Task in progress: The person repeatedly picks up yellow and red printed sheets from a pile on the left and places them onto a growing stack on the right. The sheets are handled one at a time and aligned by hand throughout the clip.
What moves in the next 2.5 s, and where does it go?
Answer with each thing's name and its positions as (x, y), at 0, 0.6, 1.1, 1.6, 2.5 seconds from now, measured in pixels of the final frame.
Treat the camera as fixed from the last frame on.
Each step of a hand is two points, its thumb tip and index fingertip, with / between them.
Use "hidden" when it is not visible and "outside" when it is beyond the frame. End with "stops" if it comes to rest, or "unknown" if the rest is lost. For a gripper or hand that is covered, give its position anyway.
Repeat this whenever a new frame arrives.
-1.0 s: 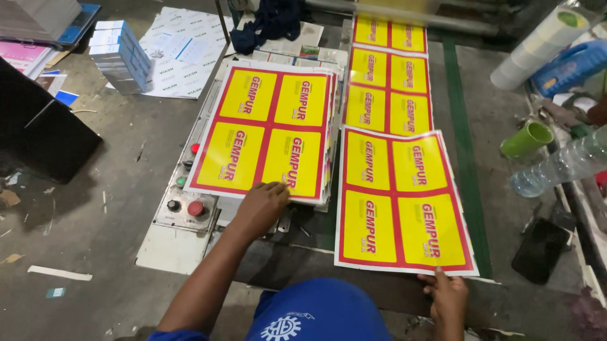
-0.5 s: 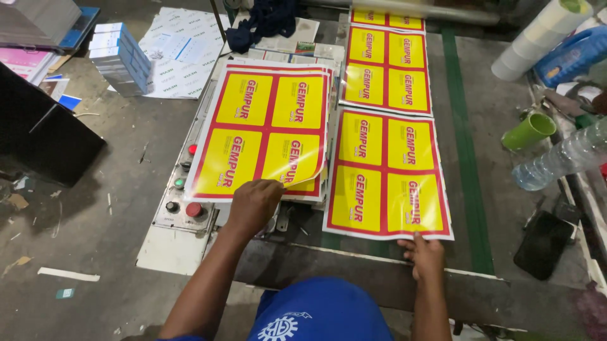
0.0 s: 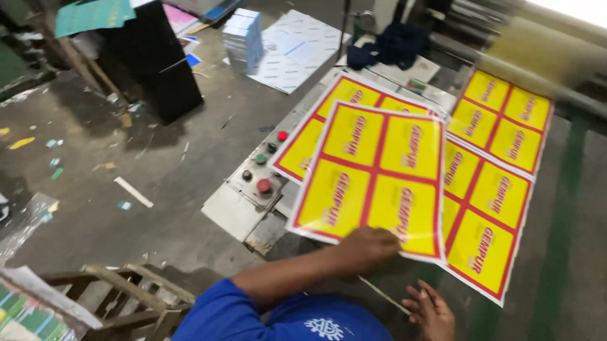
yellow and red printed sheet: (376, 174) (419, 221) (455, 272) (462, 244) (458, 193)
yellow and red printed sheet: (346, 106) (346, 106) (416, 144) (452, 155) (368, 199)
left hand: (387, 258)/(398, 247) (366, 221)/(366, 213) (342, 211)/(345, 207) (347, 204)/(346, 203) (400, 295)/(405, 281)

